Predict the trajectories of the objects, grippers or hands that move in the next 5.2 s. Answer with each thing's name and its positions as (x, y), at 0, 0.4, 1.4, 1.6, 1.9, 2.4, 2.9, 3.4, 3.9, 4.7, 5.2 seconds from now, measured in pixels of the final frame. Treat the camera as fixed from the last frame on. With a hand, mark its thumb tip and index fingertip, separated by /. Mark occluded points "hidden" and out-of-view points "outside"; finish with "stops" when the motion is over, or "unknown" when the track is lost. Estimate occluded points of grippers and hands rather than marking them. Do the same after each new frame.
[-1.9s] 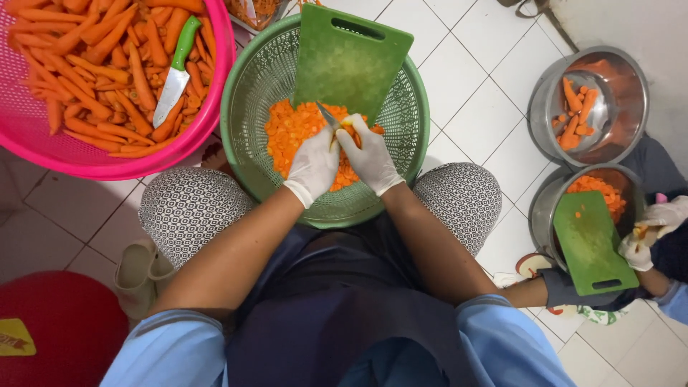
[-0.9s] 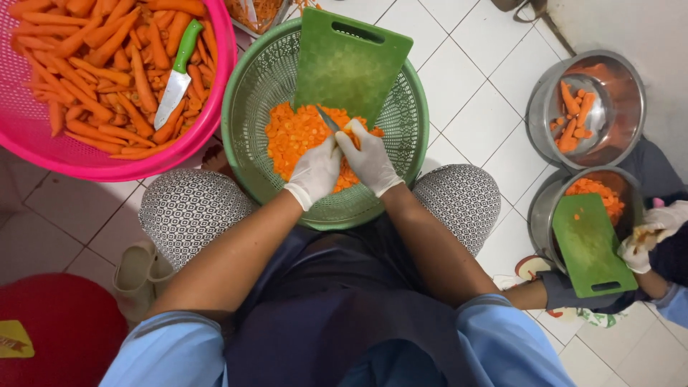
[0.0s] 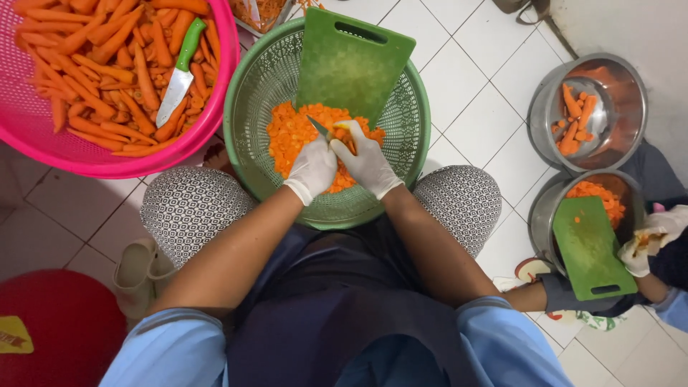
left hand: (332, 147)/(333, 148) (341, 148)/(343, 151) (336, 148)/(337, 155) (341, 155)/(339, 157) (344, 158)/(343, 161) (328, 151)/(327, 148) (329, 153)/(330, 149) (337, 150)/(338, 152) (330, 143)/(333, 144) (340, 148)/(341, 150) (337, 148)/(337, 148)
right hand: (329, 144)/(334, 129) (333, 139)/(339, 143) (331, 142)/(341, 143) (330, 142)/(339, 146) (329, 141)/(342, 152) (326, 144)/(331, 134) (330, 144)/(334, 136) (328, 141)/(332, 141) (330, 140)/(335, 131) (337, 137)/(341, 139) (330, 140)/(337, 132)

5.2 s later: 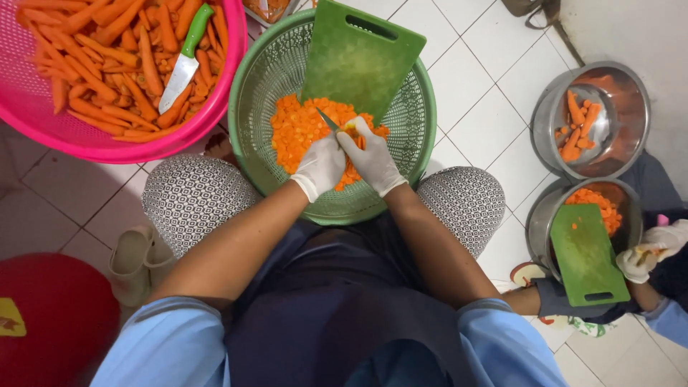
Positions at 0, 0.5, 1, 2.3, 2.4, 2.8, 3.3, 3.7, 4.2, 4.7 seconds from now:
small yellow-handled paring knife: (333, 127) (343, 124) (339, 124) (333, 127) (334, 126) (328, 132) (333, 130) (331, 149) stops
short carrot piece: hidden hidden hidden hidden hidden (334, 144) (336, 149) (134, 113) hidden hidden
left hand: (342, 147)/(342, 147) (345, 147)/(343, 151) (346, 150)/(345, 153) (342, 148)/(341, 153) (343, 151)/(341, 157) (334, 148)/(334, 150) (337, 153)/(330, 159) (135, 118)/(133, 121) (133, 88)/(137, 87) (132, 97)/(131, 93)
right hand: (336, 139)/(343, 132) (346, 133)/(349, 139) (343, 135)/(348, 140) (336, 138)/(342, 144) (337, 137)/(344, 144) (328, 141)/(341, 136) (336, 137)/(341, 139) (340, 150)/(337, 146) (344, 151)/(340, 153) (342, 151)/(343, 154)

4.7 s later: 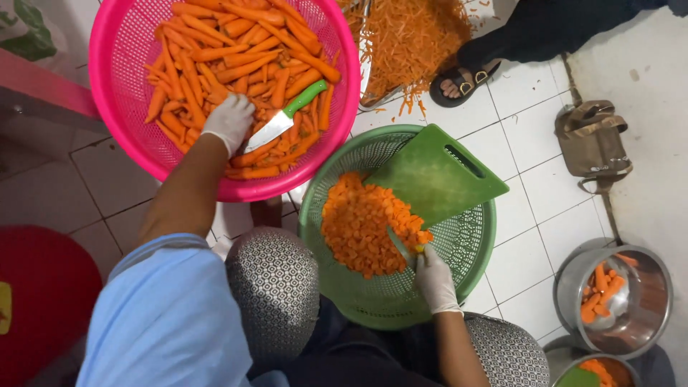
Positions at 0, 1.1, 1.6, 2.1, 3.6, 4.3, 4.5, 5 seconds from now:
small yellow-handled paring knife: (405, 252) (474, 261) (471, 249) (458, 243) (457, 229) (446, 236) (446, 240) (441, 231)
thick peeled carrot: hidden (448, 246) (450, 250) (444, 266) (433, 224) (430, 232) (431, 238) (425, 252)
left hand: (245, 121)/(244, 117) (459, 261)/(440, 250) (460, 264)/(433, 257) (443, 279)/(445, 275) (436, 236)/(430, 222) (437, 244)/(421, 234) (435, 251)/(418, 242) (432, 266)/(424, 252)
right hand: (418, 256)/(415, 256) (482, 286)/(490, 240) (475, 269)/(458, 242) (447, 274)/(451, 247) (464, 254)/(457, 225) (454, 255)/(448, 229) (453, 253)/(444, 237) (438, 241)/(434, 227)

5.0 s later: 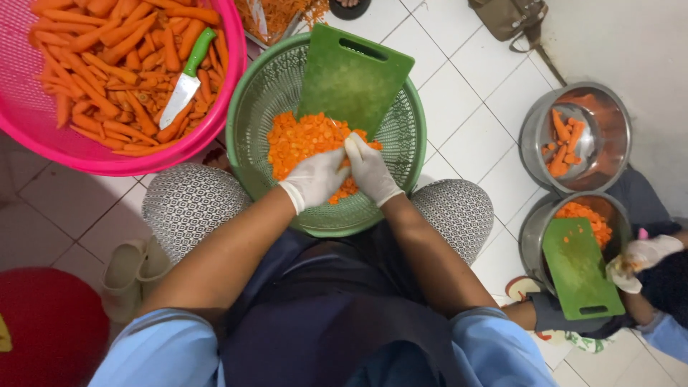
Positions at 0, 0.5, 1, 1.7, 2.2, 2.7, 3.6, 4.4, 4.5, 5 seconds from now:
thick peeled carrot: (343, 162) (333, 138) (335, 141) (347, 162) (334, 137) (338, 141) (338, 147) (344, 147) (345, 147) (332, 138)
left hand: (352, 172)/(344, 164) (342, 143)/(330, 144) (342, 146)/(335, 149) (353, 168)/(346, 163) (342, 139)/(333, 138) (344, 147)/(340, 142) (342, 154)/(340, 146) (350, 153)/(345, 153) (350, 153)/(346, 155) (339, 141)/(334, 142)
right hand: (346, 145)/(344, 137) (349, 143)/(337, 121) (350, 150)/(341, 130) (350, 138)/(346, 136) (357, 145)/(349, 126) (348, 146)/(346, 130) (347, 148)/(343, 136) (355, 143)/(349, 138) (356, 143)/(351, 139) (351, 142)/(347, 126)

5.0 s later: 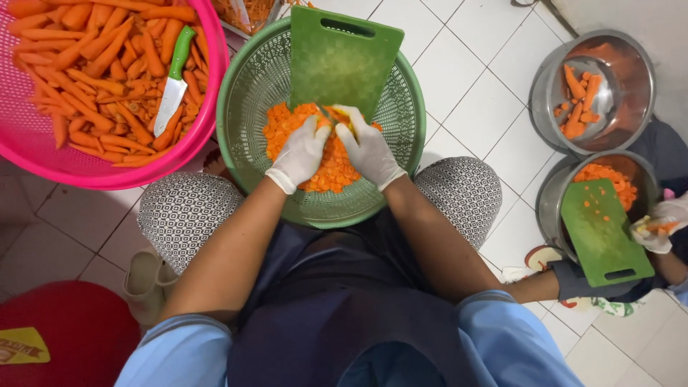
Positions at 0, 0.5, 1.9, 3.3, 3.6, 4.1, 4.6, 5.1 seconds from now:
small yellow-handled paring knife: (330, 117) (324, 119) (331, 113) (329, 118) (333, 116) (339, 108) (327, 119) (343, 112)
thick peeled carrot: (321, 125) (326, 131) (324, 124) (323, 126) (334, 133) (325, 129) (324, 130) (348, 145)
left hand: (328, 127)/(324, 128) (331, 136)/(331, 126) (330, 127)/(320, 125) (332, 123)/(327, 125) (339, 140)/(339, 126) (338, 135)/(320, 123) (330, 129)/(331, 124) (353, 157)/(347, 143)
right hand: (339, 128)/(334, 111) (335, 132)/(331, 113) (344, 124)/(332, 108) (341, 133)/(336, 104) (338, 127)/(339, 119) (347, 118)/(341, 108) (339, 134)/(335, 109) (349, 121)/(350, 126)

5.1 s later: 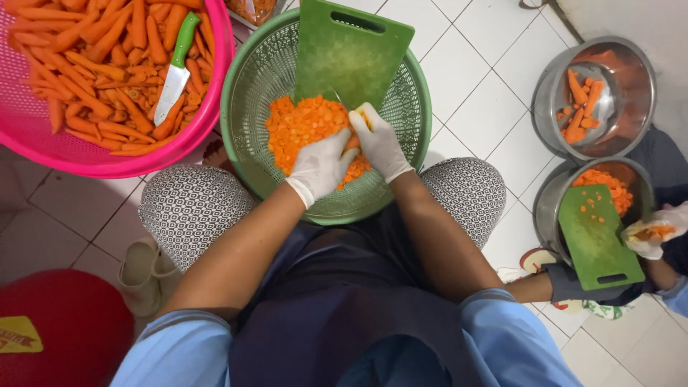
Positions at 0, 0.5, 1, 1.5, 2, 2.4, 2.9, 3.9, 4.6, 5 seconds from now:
small yellow-handled paring knife: (346, 109) (327, 117) (334, 112) (343, 109) (325, 120) (324, 119) (335, 115) (326, 119) (333, 115) (323, 122)
thick peeled carrot: (350, 142) (324, 126) (336, 130) (347, 138) (322, 128) (323, 129) (337, 132) (324, 130) (335, 134) (321, 129)
left hand: (356, 155)/(350, 141) (330, 126)/(329, 124) (340, 140)/(335, 135) (350, 147)/(340, 141) (329, 130)/(329, 127) (328, 131)/(327, 128) (345, 141)/(335, 137) (331, 128)/(332, 128) (342, 139)/(339, 138) (325, 131)/(328, 131)
right hand: (352, 118)/(353, 123) (337, 133)/(334, 103) (337, 122)/(338, 120) (345, 120)/(343, 121) (335, 136)/(330, 106) (332, 134)/(330, 107) (338, 126)/(341, 126) (337, 136)/(334, 105) (336, 125)/(340, 124) (334, 136)/(331, 109)

